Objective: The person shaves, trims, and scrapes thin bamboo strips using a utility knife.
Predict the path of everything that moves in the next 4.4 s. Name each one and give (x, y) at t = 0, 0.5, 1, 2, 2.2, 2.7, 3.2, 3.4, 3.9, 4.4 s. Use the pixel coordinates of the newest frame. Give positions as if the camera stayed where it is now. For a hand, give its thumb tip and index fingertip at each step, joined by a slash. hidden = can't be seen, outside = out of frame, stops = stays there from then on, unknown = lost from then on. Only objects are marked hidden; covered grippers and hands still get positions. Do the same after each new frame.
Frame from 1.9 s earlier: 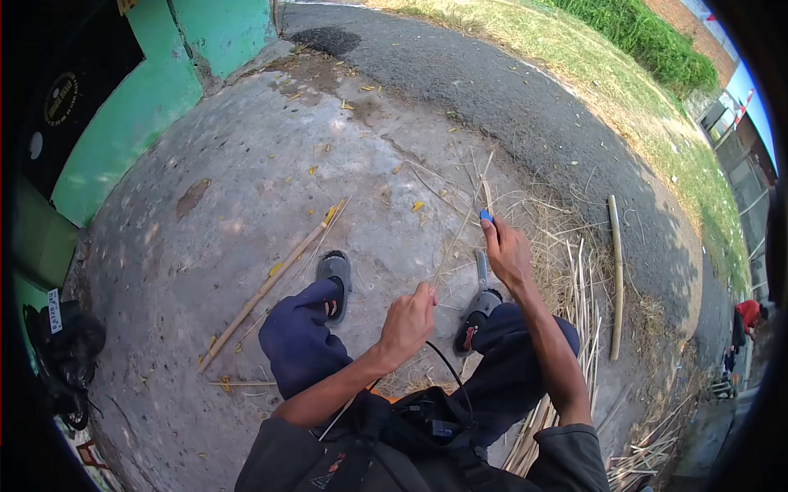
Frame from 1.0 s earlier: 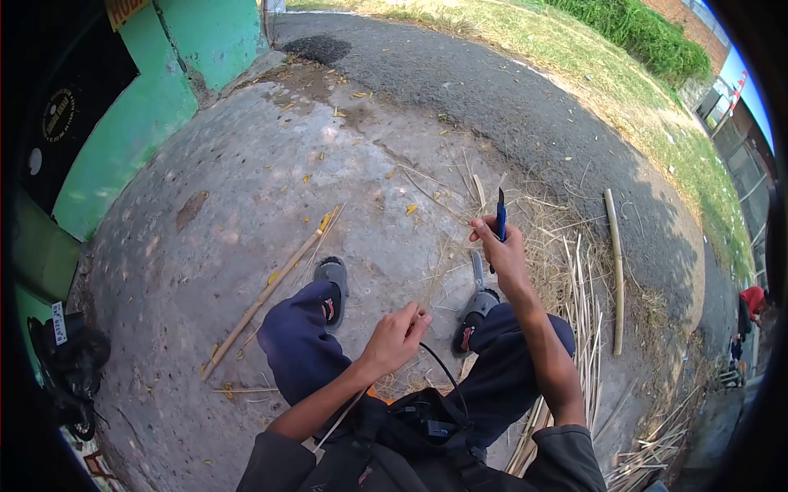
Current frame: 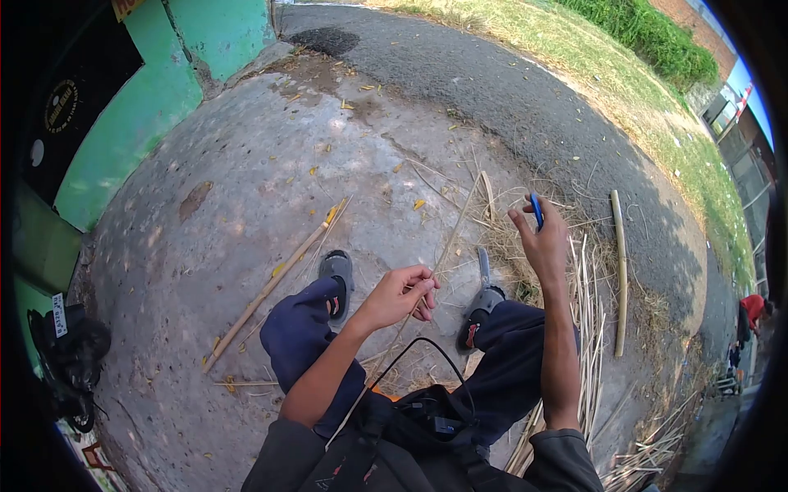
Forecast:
blue utility knife: (537, 212) (453, 256) (490, 217) (553, 220) (549, 226) (524, 225) (463, 257) (457, 259) (527, 199) (452, 262)
thin bamboo strip: (425, 285) (420, 279) (425, 299) (438, 324) (433, 326) (439, 299) (428, 286) (422, 288) (427, 313) (416, 292)
left hand: (430, 283)/(436, 288) (430, 272)/(437, 276) (435, 290)/(441, 295) (441, 323)/(444, 319) (435, 326)/(437, 325) (455, 296)/(455, 293) (435, 273)/(442, 284) (431, 277)/(437, 289) (442, 308)/(445, 319) (428, 284)/(432, 299)
right hand: (515, 209)/(532, 197) (444, 262)/(458, 259) (482, 219)/(495, 227) (530, 215)/(523, 212) (524, 228)/(518, 217) (494, 233)/(489, 222) (458, 264)/(471, 263) (452, 266)/(467, 266) (520, 206)/(526, 223) (445, 269)/(461, 267)

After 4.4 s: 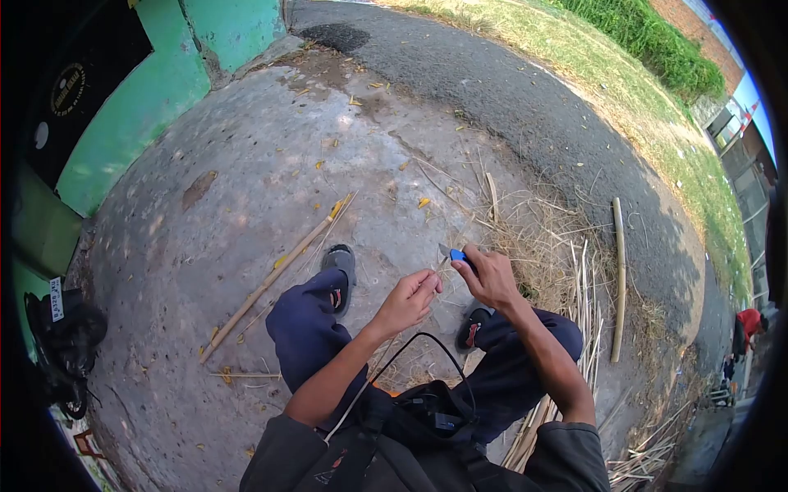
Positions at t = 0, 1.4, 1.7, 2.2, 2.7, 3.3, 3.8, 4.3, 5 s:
blue utility knife: (461, 257) (517, 225) (515, 225) (472, 247) (468, 241) (466, 244) (509, 208) (456, 253) (509, 206)
thin bamboo strip: (425, 285) (428, 303) (436, 294) (427, 282) (422, 283) (418, 286) (430, 304) (417, 289) (428, 305)
left hand: (437, 278)/(440, 293) (441, 286)/(446, 305) (452, 282)/(462, 292) (440, 274)/(442, 287) (434, 270)/(434, 282) (431, 276)/(432, 284) (442, 291)/(441, 297) (434, 276)/(436, 291) (443, 295)/(437, 310)
right hand: (453, 263)/(469, 263) (499, 224)/(490, 218) (486, 228)/(484, 227) (465, 254)/(477, 252) (463, 246)/(476, 246) (459, 250)/(472, 247) (501, 216)/(510, 229) (449, 260)/(462, 260) (502, 212)/(509, 227)

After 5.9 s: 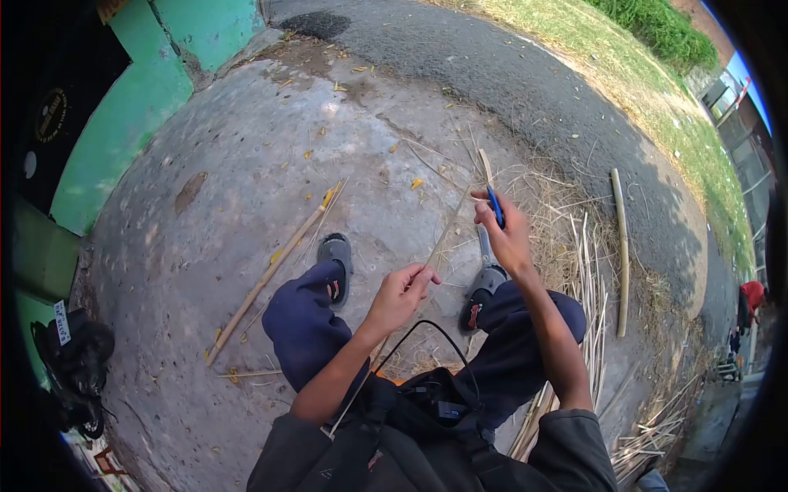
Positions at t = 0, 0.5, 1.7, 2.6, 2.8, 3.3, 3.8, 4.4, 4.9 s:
blue utility knife: (496, 209) (437, 253) (491, 202) (444, 239) (504, 176) (492, 203) (487, 207) (445, 239) (473, 213)
thin bamboo strip: (419, 278) (406, 278) (404, 279) (408, 277) (415, 297) (415, 290) (418, 274) (410, 272) (412, 279)
left hand: (434, 281)/(442, 290) (420, 267)/(423, 280) (415, 261)/(424, 274) (418, 262)/(418, 280) (430, 283)/(426, 301) (430, 271)/(437, 288) (434, 255)/(440, 262) (422, 257)/(424, 260) (424, 264)/(427, 267)
right hand: (478, 202)/(478, 201) (432, 261)/(451, 257) (492, 207)/(489, 210) (441, 247)/(455, 243) (502, 180)/(508, 191) (468, 206)/(465, 214) (464, 208)/(459, 216) (440, 248)/(454, 244) (469, 217)/(479, 223)

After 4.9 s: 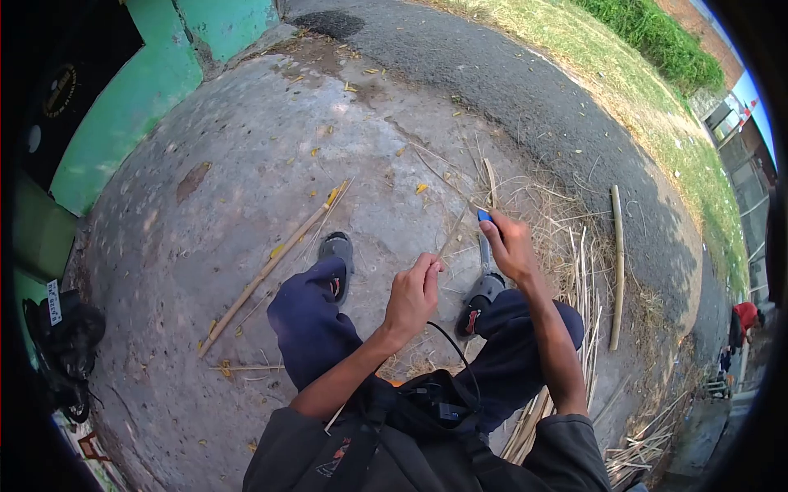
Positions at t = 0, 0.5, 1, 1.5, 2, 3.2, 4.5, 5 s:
blue utility knife: (485, 218) (503, 195) (455, 241) (452, 245) (452, 245) (497, 209) (451, 251) (482, 209)
left hand: (436, 264)/(438, 267) (441, 278)/(443, 280) (432, 262)/(437, 273) (435, 260)/(438, 268) (436, 260)/(441, 268) (440, 266)/(449, 280) (431, 261)/(428, 274) (435, 269)/(432, 283)
right hand: (482, 222)/(490, 228) (498, 198)/(507, 209) (452, 247)/(465, 249) (449, 251)/(462, 254) (448, 252)/(465, 254) (477, 214)/(474, 222) (447, 257)/(464, 254) (479, 212)/(494, 218)

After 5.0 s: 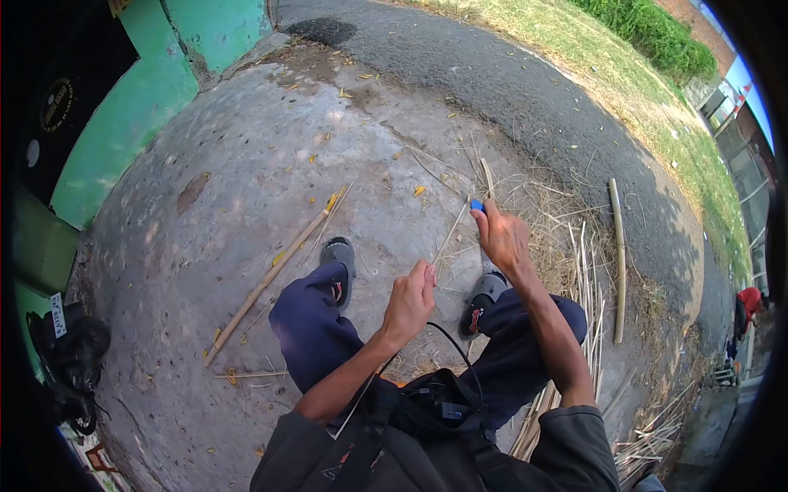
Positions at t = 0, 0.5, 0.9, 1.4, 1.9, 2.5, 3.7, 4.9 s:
blue utility knife: (478, 207) (448, 241) (461, 229) (525, 200) (591, 199) (640, 229) (699, 242) (555, 240)
thin bamboo strip: (422, 283) (415, 277) (418, 282) (430, 292) (496, 298) (492, 282) (564, 311) (267, 78)
left hand: (433, 267)/(431, 281) (423, 258)/(423, 277) (427, 265)/(426, 284) (439, 268)/(431, 292) (472, 318)/(478, 290) (375, 317)/(349, 271) (379, 294)/(360, 255) (329, 173)/(348, 182)
right hand: (475, 210)/(490, 215) (447, 248)/(455, 242) (458, 235)/(470, 234) (531, 184)/(504, 189) (574, 191)/(558, 179) (655, 211)/(653, 203) (704, 215)/(697, 209) (537, 238)/(521, 237)

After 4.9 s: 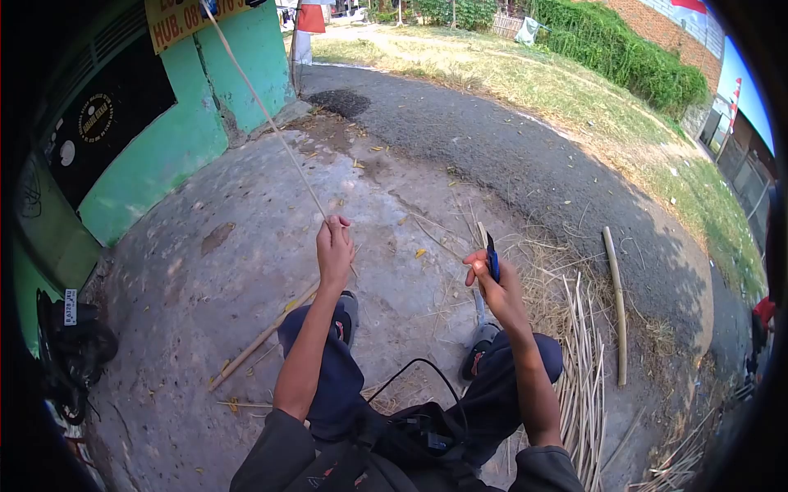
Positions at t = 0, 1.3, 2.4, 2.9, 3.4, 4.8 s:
blue utility knife: (494, 262) (495, 261) (493, 264) (493, 263) (486, 266) (495, 221)
thin bamboo strip: (289, 150) (390, 249) (487, 219) (487, 227) (484, 230) (388, 291)
left hand: (327, 216)/(340, 224) (384, 272)/(387, 287) (453, 298)/(464, 311) (446, 311)/(454, 293) (453, 320)/(450, 292) (399, 291)/(404, 299)
right hand: (476, 260)/(466, 263) (479, 259)/(471, 259) (465, 264)/(456, 258) (470, 262)/(456, 256) (461, 267)/(451, 257) (472, 218)/(495, 195)

